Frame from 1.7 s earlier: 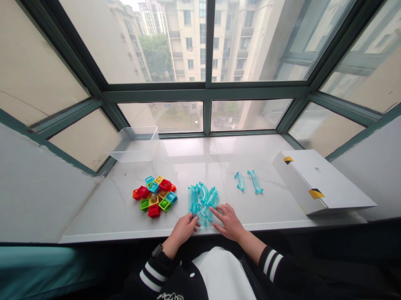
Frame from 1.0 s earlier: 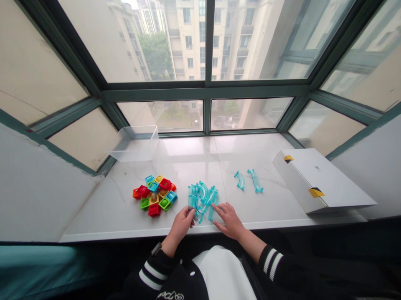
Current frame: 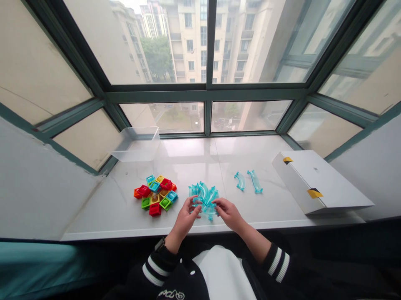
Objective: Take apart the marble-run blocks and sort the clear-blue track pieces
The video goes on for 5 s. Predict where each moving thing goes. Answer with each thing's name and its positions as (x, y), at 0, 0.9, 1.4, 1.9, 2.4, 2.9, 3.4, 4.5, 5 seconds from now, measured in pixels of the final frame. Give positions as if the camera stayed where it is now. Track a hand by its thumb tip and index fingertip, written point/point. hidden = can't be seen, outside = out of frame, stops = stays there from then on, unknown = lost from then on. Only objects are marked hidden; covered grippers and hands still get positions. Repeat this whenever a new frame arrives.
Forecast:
clear-blue curved track piece: (207, 207) (205, 208) (209, 202) (225, 185) (242, 179) stops
left hand: (200, 205)/(198, 197) (203, 206)/(196, 205) (206, 205)/(206, 204) (223, 201)/(223, 194) (240, 192)/(238, 184) stops
right hand: (216, 206)/(212, 204) (208, 216)/(205, 208) (213, 209)/(210, 206) (231, 200)/(227, 196) (246, 190)/(242, 186) stops

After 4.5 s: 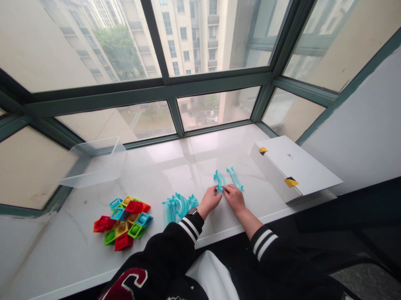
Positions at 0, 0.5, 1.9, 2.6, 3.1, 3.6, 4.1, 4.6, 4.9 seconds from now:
clear-blue straight track piece: hidden hidden hidden (173, 216) (173, 216) (173, 216) (169, 216) (161, 217) (176, 214)
left hand: (220, 195)/(217, 185) (220, 195)/(217, 185) (219, 195)/(213, 185) (167, 220)/(165, 209) (164, 223)/(163, 213) (173, 232)/(167, 218) (171, 232)/(169, 220) (167, 235)/(164, 223) (183, 235)/(182, 223)
right hand: (225, 190)/(221, 187) (225, 190)/(220, 187) (225, 193)/(222, 185) (227, 191)/(223, 185) (227, 191)/(224, 184) (205, 228)/(201, 215) (193, 235)/(190, 216) (193, 232)/(191, 216) (192, 235)/(185, 225)

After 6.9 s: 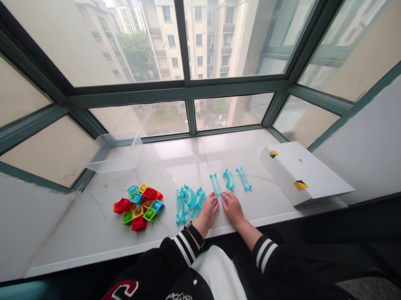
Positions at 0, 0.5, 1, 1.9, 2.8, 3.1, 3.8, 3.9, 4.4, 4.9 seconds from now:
clear-blue wavy track piece: (180, 206) (180, 206) (180, 206) (180, 206) (180, 206) (180, 206) (181, 203) (181, 203) (179, 200) (174, 196)
left hand: (217, 197)/(215, 192) (222, 198)/(217, 190) (224, 199)/(219, 191) (224, 201)/(220, 192) (180, 203)/(181, 198) (174, 217)/(175, 210) (184, 209)/(181, 214) (185, 208)/(181, 214) (181, 207)/(179, 211) (180, 209)/(177, 209)
right hand: (225, 200)/(220, 193) (222, 200)/(219, 191) (223, 200)/(219, 191) (222, 202)/(219, 192) (222, 205)/(217, 201) (210, 216)/(204, 210) (209, 217)/(204, 209) (209, 217)/(204, 210) (209, 217)/(204, 211) (205, 226)/(198, 213)

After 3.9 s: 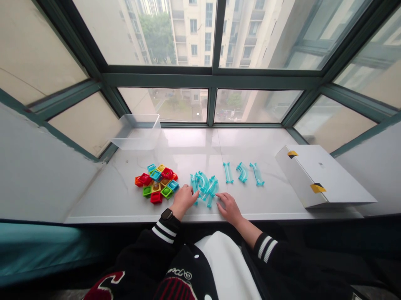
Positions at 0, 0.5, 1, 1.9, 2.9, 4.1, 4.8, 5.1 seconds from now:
clear-blue wavy track piece: (194, 186) (192, 183) (189, 179) (183, 169) (221, 177) (217, 177) (214, 177) (224, 175)
left hand: (198, 191)/(193, 196) (194, 189)/(191, 193) (194, 191)/(190, 191) (175, 178)/(179, 178) unknown
right hand: (219, 203)/(216, 195) (219, 203)/(215, 196) (215, 209)/(210, 197) (215, 209)/(210, 195) (216, 202)/(215, 185) (215, 202)/(214, 190) (218, 200)/(217, 192) (227, 196)/(227, 188)

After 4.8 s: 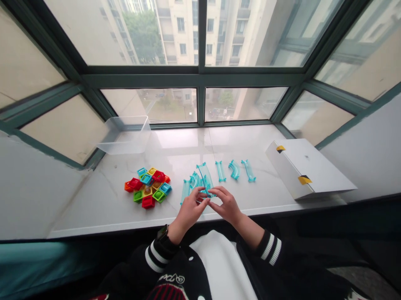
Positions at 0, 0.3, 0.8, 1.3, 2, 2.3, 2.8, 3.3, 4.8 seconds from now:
clear-blue wavy track piece: (205, 178) (215, 174) (256, 164) (248, 167) stops
clear-blue straight track piece: (200, 192) (200, 192) (200, 192) (200, 192) (200, 192) (200, 192) (200, 192) (200, 192) (212, 191)
left hand: (209, 198)/(206, 190) (214, 203)/(215, 195) (206, 200)/(208, 196) (204, 201)/(205, 198) (204, 201)/(205, 198) (202, 201)/(204, 197) (188, 196)/(189, 193) (196, 205)/(196, 198) (200, 208)/(198, 197)
right hand: (210, 200)/(208, 192) (219, 195)/(219, 187) (256, 179)/(256, 176) (250, 174)/(250, 173) (249, 175)/(249, 174) (249, 176)/(249, 174) (246, 176)/(243, 173) (205, 208)/(198, 201) (214, 207)/(213, 197)

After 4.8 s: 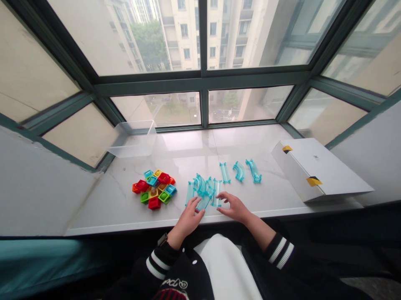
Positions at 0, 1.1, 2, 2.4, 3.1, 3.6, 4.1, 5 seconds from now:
clear-blue straight track piece: (216, 193) (212, 185) (225, 170) stops
left hand: (204, 210)/(202, 199) (211, 200)/(211, 194) (228, 186)/(226, 178) (228, 188)/(225, 179) (230, 188)/(225, 179) (230, 189)/(225, 179) (230, 188)/(224, 179) (215, 176)/(215, 171)
right hand: (218, 209)/(217, 198) (219, 202)/(214, 198) (232, 179)/(228, 176) (231, 179)/(227, 176) (231, 179)/(227, 176) (230, 180)/(227, 176) (230, 180)/(228, 176) (233, 182)/(229, 178)

